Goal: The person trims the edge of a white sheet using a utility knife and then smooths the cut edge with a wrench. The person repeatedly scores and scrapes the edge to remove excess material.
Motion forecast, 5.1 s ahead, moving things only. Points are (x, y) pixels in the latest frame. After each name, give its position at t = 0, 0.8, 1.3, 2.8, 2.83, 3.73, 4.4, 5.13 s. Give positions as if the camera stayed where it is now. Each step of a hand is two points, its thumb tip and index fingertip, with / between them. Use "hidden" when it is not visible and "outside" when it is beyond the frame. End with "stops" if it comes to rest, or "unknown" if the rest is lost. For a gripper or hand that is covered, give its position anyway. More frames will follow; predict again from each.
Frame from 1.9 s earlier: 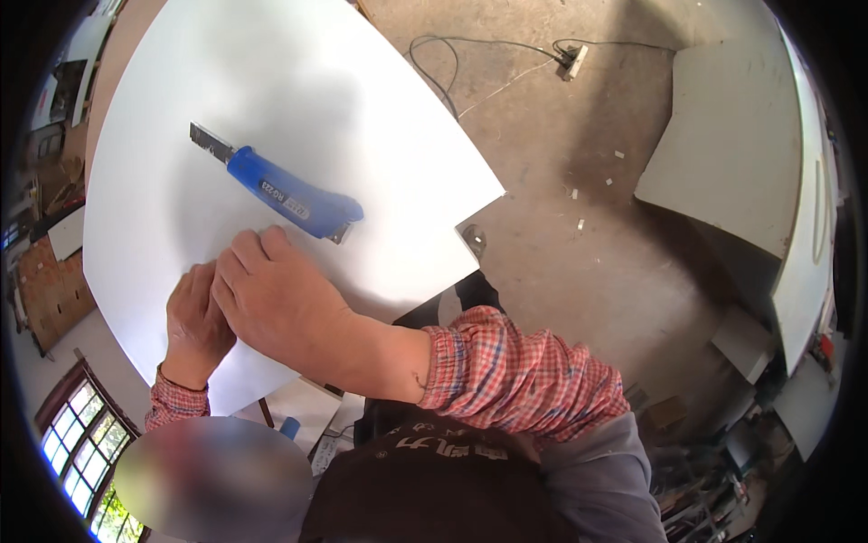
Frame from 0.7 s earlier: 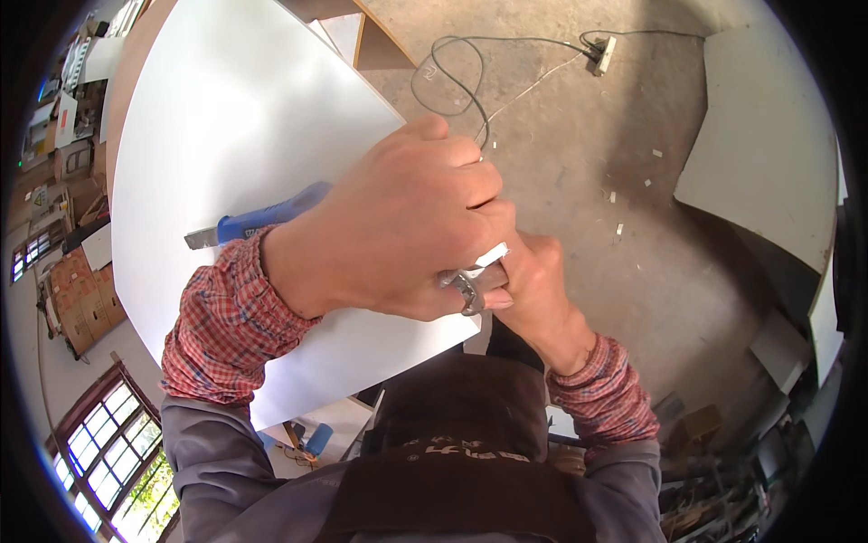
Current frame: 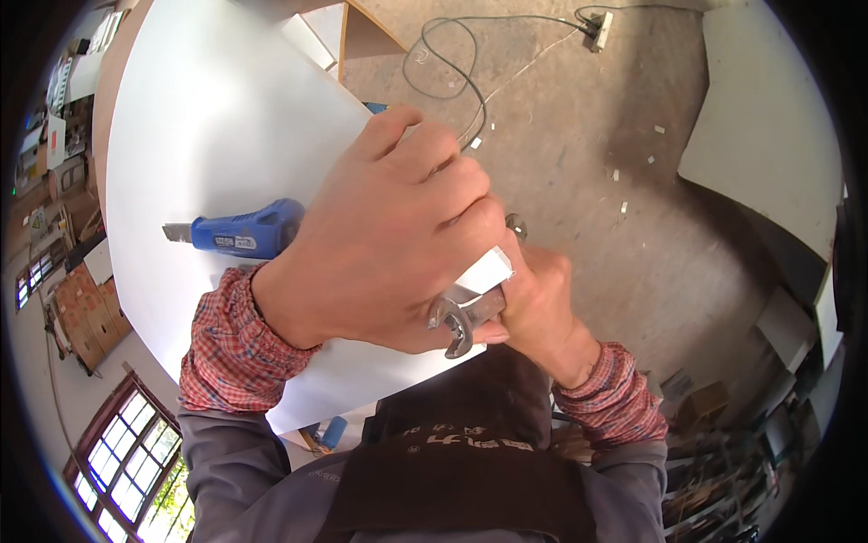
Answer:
silver open-end wrench: (475, 314) (493, 312) (533, 325) (493, 318) (492, 317) (513, 329) (498, 346) (593, 295)
left hand: (491, 306)/(468, 237) (492, 301)/(457, 257) (475, 348)/(470, 276) (486, 314)/(475, 293) (485, 314)/(474, 294) (462, 338)/(475, 298) (448, 346)/(486, 288) (476, 310)/(512, 247)
right hand: (466, 277)/(476, 221) (476, 262)/(485, 221) (517, 277)/(529, 238) (483, 282)/(510, 253) (481, 284)/(508, 255) (528, 299)/(530, 291) (520, 329)/(524, 335) (590, 304)/(593, 299)

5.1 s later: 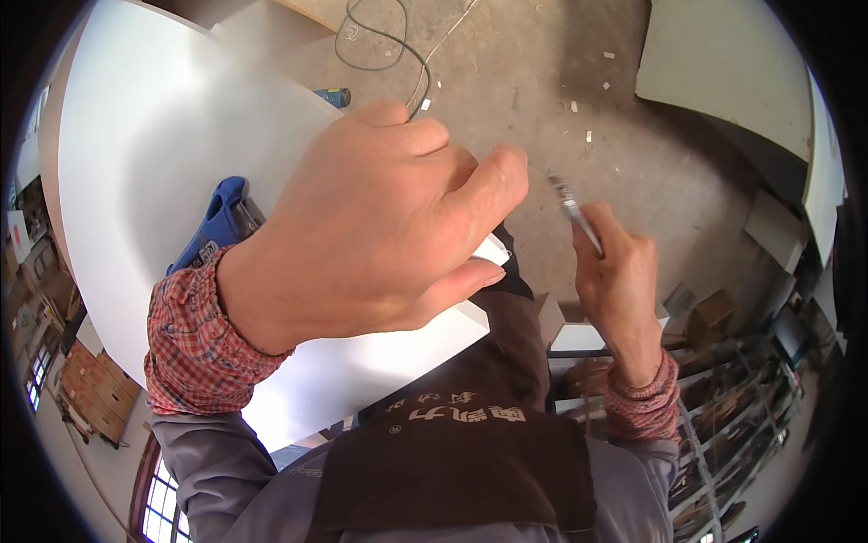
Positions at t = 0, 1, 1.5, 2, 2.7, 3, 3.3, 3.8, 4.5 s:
silver open-end wrench: (583, 224) (392, 361) (387, 388) (476, 284) (483, 268) (483, 272) (478, 273) (469, 280) (504, 258)
left hand: (467, 265)/(489, 188) (231, 262)/(213, 186) (229, 252)/(200, 195) (450, 300)/(442, 177) (445, 280)/(429, 213) (443, 277)/(431, 217) (438, 276)/(426, 218) (433, 286)/(453, 206) (439, 308)/(465, 203)
right hand: (582, 235)/(584, 228) (446, 371)/(437, 354) (431, 390)/(434, 379) (478, 288)/(490, 265) (469, 285)/(501, 244) (467, 283)/(504, 245) (467, 283)/(503, 247) (466, 293)/(503, 269) (506, 265)/(546, 262)

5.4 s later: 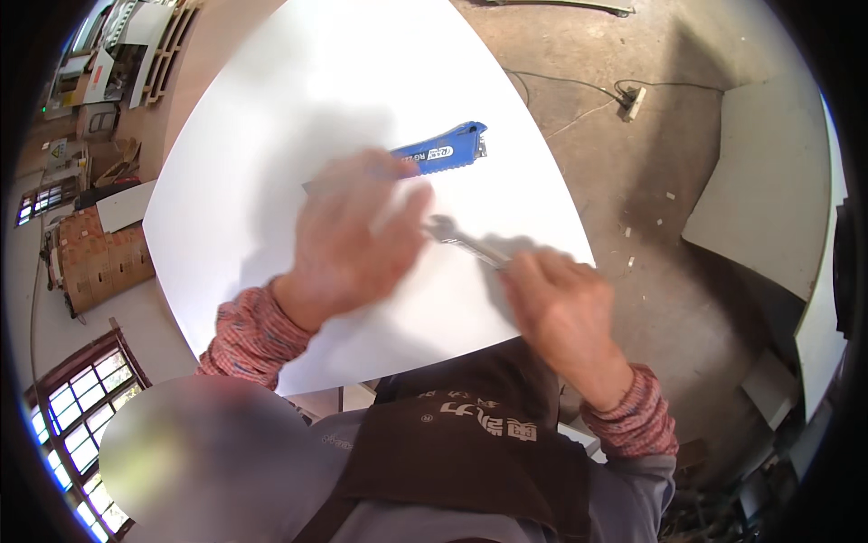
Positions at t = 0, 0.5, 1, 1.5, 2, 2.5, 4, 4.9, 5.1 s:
blue utility knife: (423, 157) (543, 232) (636, 305) (605, 294) (599, 293) (591, 298) (594, 286) (568, 307) (566, 307)
left hand: (424, 233)/(423, 197) (483, 208)/(509, 195) (532, 236)/(578, 208) (530, 246)/(545, 240) (522, 248)/(536, 240) (521, 254)/(535, 246) (531, 247)/(542, 239) (528, 283)/(541, 245) (548, 279)/(574, 212)
right hand: (521, 277)/(524, 268) (535, 222)/(533, 184) (641, 326)/(646, 292) (614, 318)/(619, 286) (605, 311)/(611, 285) (601, 313)/(607, 284) (603, 301)/(611, 276) (579, 315)/(588, 296) (564, 298)/(573, 289)

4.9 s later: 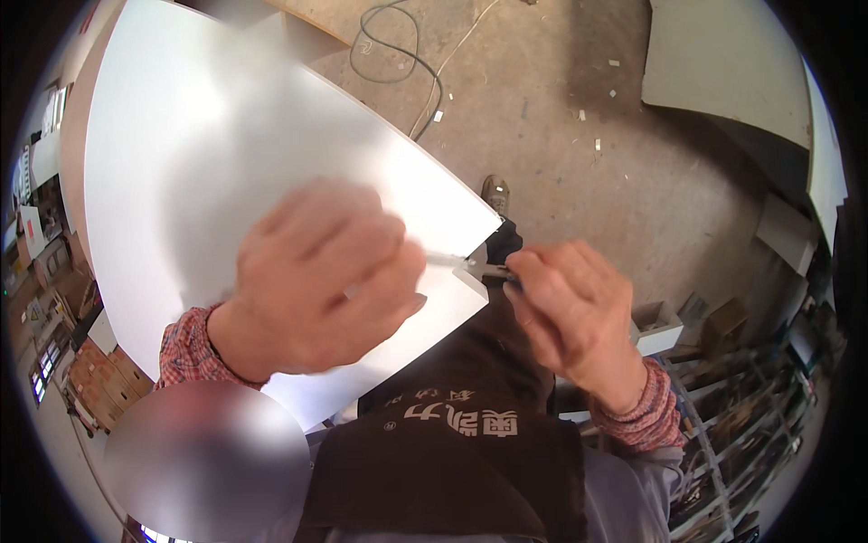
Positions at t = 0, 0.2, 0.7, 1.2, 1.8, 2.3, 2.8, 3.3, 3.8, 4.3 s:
blue utility knife: (507, 274) (507, 272) (510, 233) (501, 236) (501, 236) (545, 178) (604, 218) (563, 258) (628, 259) (519, 21)
silver open-end wrench: hidden (309, 314) (309, 314) (309, 314) (309, 314) (309, 314) (309, 314) (309, 314) (273, 355) (346, 388)
left hand: (411, 293)/(397, 242) (441, 272)/(437, 163) (446, 214)/(438, 174) (447, 222)/(451, 174) (449, 223)/(448, 187) (445, 203)/(455, 171) (479, 208)/(467, 188) (344, 284)/(314, 227) (320, 313)/(312, 302) (352, 368)/(348, 367)
right hand: (519, 287)/(519, 265) (490, 273)/(496, 259) (500, 237)/(506, 230) (498, 231)/(501, 224) (489, 238)/(497, 228) (532, 197)/(534, 190) (584, 218)/(583, 204) (544, 281)/(528, 270) (566, 279)/(558, 221) (472, 58)/(458, 34)

